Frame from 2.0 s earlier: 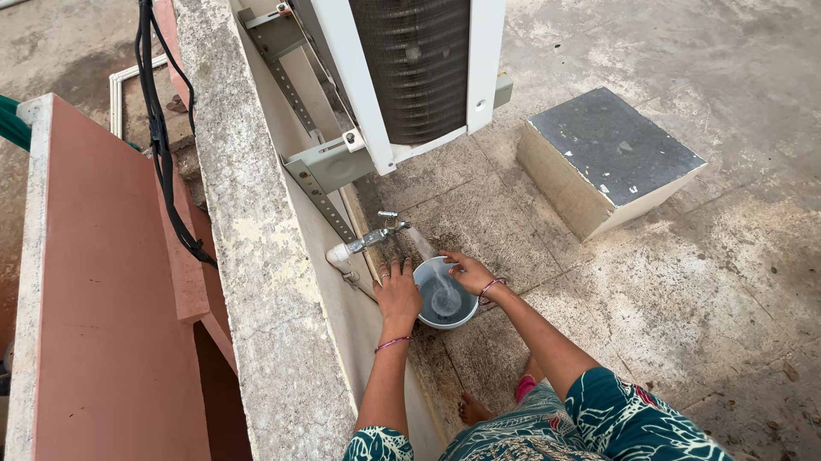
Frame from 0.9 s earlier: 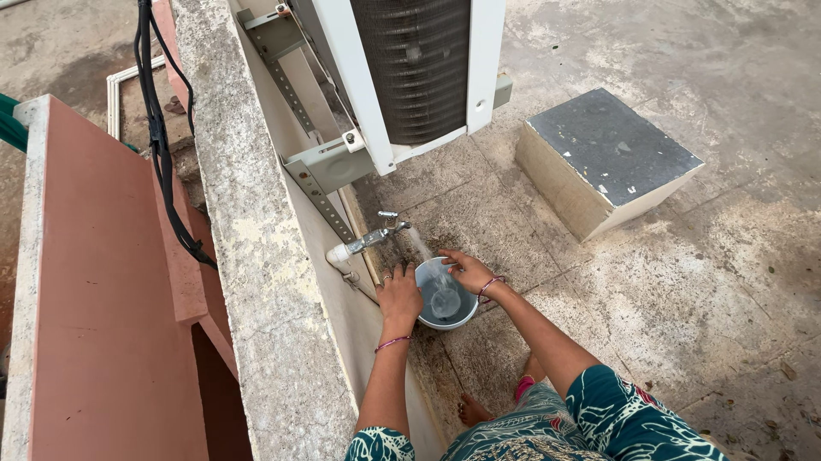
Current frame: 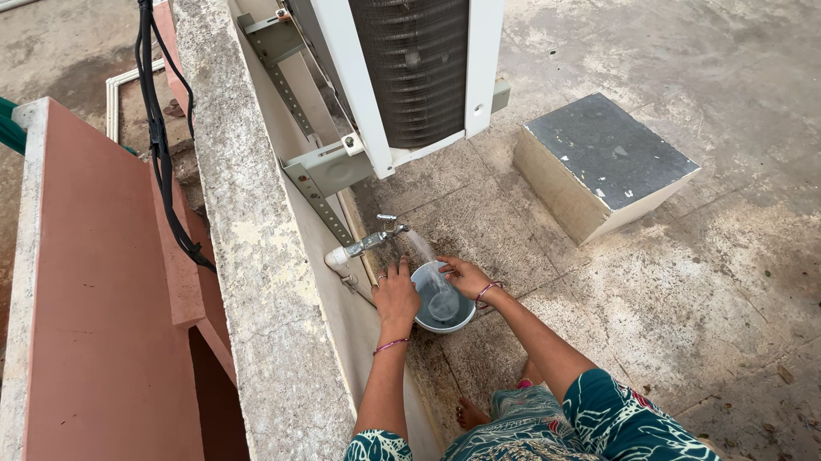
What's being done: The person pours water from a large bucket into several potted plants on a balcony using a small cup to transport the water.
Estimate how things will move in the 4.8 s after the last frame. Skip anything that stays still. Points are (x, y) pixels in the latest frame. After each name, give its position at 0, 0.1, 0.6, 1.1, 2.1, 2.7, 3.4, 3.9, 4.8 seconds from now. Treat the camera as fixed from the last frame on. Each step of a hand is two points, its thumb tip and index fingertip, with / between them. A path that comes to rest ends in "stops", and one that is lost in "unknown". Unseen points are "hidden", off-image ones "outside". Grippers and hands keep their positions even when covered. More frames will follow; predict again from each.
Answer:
left hand: (412, 285)/(402, 256) (413, 285)/(403, 257) (414, 285)/(405, 257) (415, 287)/(405, 259) (403, 294)/(399, 272) stops
right hand: (449, 278)/(437, 257) (449, 278)/(438, 257) (444, 279)/(436, 257) (443, 276)/(434, 256) (394, 220)/(370, 222) (393, 220)/(378, 224) (396, 217)/(377, 221) (396, 217)/(379, 218) (396, 220)/(381, 213)

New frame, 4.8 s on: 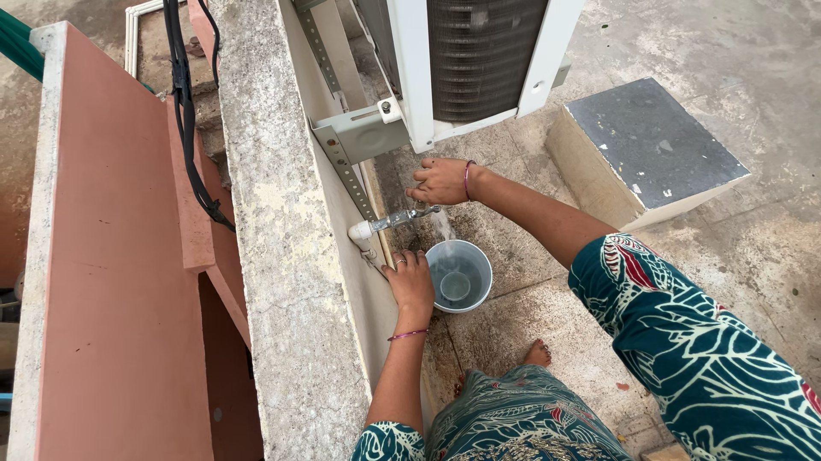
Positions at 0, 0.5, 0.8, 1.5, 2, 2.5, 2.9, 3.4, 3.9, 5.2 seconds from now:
chrome tap handle: (417, 199) (416, 198) (417, 198) (418, 198) (421, 198) (422, 198) (419, 196) (417, 204) (408, 209) (370, 208)
left hand: (421, 274)/(417, 249) (421, 274)/(417, 249) (422, 276)/(417, 250) (422, 274)/(417, 249) (422, 274)/(417, 249) (424, 272)/(418, 247) (418, 272)/(413, 250) (407, 279)/(403, 258) (402, 299)/(402, 273) (450, 287)/(447, 296)
right hand: (425, 197)/(409, 188) (424, 198)/(409, 188) (425, 199)/(409, 188) (426, 202)/(411, 188) (415, 215)/(431, 193) (432, 193)/(435, 209) (424, 200)/(412, 187) (409, 207)/(419, 197) (398, 220)/(415, 210) (474, 286)/(489, 277)

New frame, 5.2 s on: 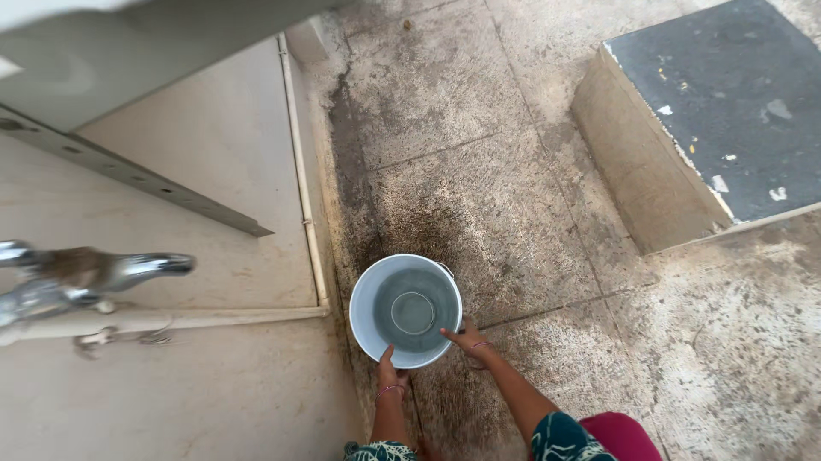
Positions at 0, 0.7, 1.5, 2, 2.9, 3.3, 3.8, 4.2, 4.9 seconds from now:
large pale blue bucket: (405, 311) (494, 342) outside outside outside hidden hidden hidden hidden
left hand: (392, 329)/(393, 337) (477, 359)/(474, 363) outside outside outside unknown
right hand: (432, 327)/(461, 309) (533, 366)/(540, 363) outside outside unknown

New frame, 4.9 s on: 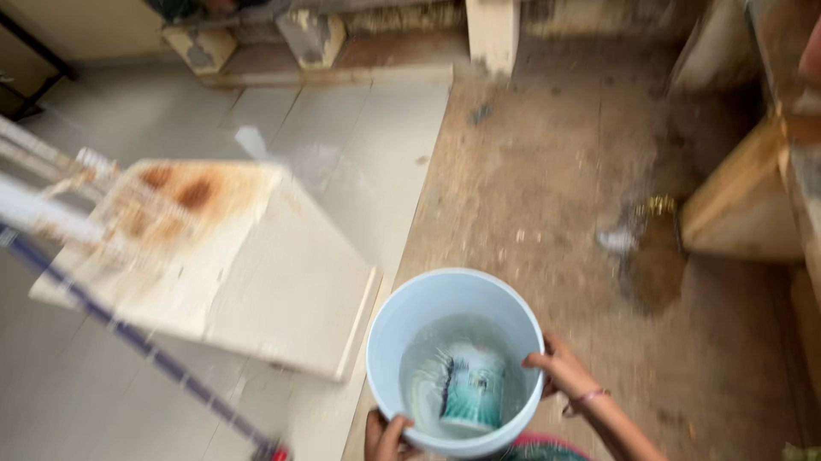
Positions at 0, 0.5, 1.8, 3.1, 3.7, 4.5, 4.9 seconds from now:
large pale blue bucket: (455, 362) (422, 200) (347, 35) outside outside stops
small white and teal plastic cup: (472, 389) (472, 389) (472, 389) (472, 389) (472, 389) outside outside
left hand: (406, 411)/(396, 408) (378, 215)/(374, 223) (314, 27)/(313, 41) outside outside outside outside
right hand: (528, 354)/(534, 337) (462, 163)/(469, 164) outside outside outside outside outside

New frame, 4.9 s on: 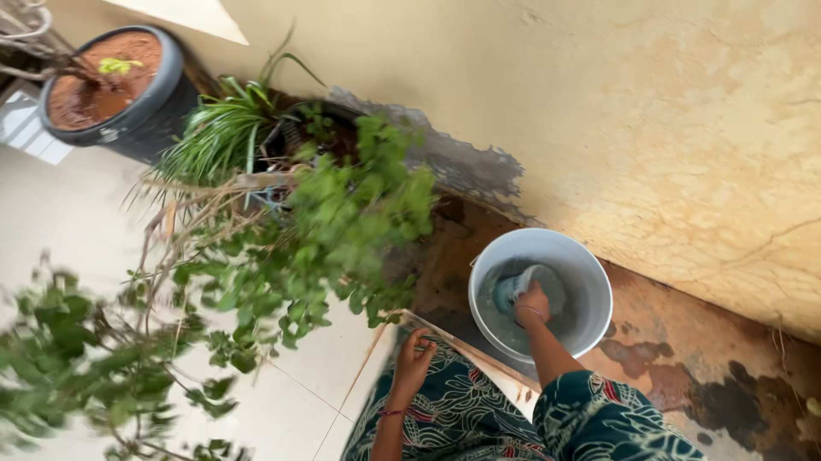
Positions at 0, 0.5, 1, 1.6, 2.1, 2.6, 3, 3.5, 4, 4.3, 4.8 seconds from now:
small white and teal plastic cup: (527, 291) (544, 280) (506, 316) (283, 405) (167, 380) (19, 329) outside outside outside outside outside
left hand: (433, 342)/(425, 328) (432, 356)/(426, 338) (362, 403)/(365, 379) outside outside/(54, 446) outside outside outside outside outside outside
right hand: (520, 288)/(532, 276) (541, 292)/(540, 279) (515, 343)/(506, 327) (296, 430)/(289, 421) (182, 404)/(179, 397) (30, 349)/(23, 344) outside outside outside outside outside

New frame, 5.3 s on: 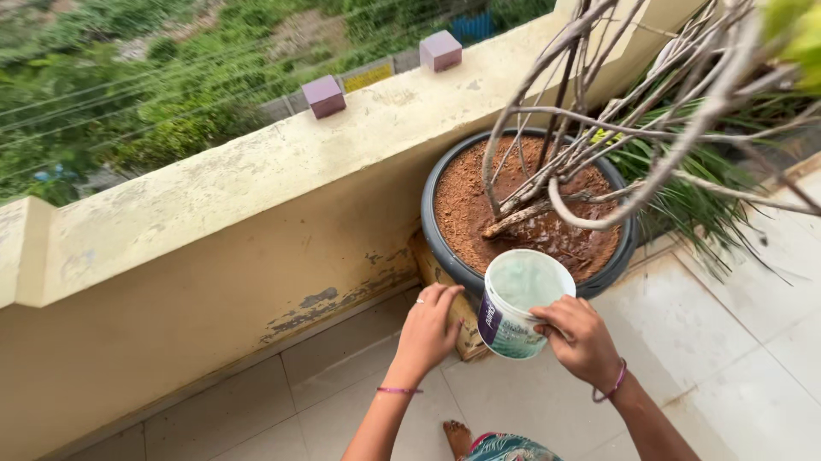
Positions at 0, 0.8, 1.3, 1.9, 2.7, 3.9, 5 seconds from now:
small white and teal plastic cup: (523, 303) (489, 253) (485, 245) (476, 248) (461, 232) (421, 174) (439, 167)
left hand: (460, 324)/(461, 290) (437, 227)/(445, 204) (461, 217)/(467, 194) (456, 263)/(469, 212) (443, 241)/(449, 183) (434, 178)/(426, 167) (459, 165)/(451, 153)
right hand: (543, 329)/(535, 312) (499, 262)/(502, 247) (490, 251)/(491, 241) (482, 246)/(480, 231) (468, 249)/(468, 235) (524, 254)/(546, 244) (520, 257)/(539, 250)

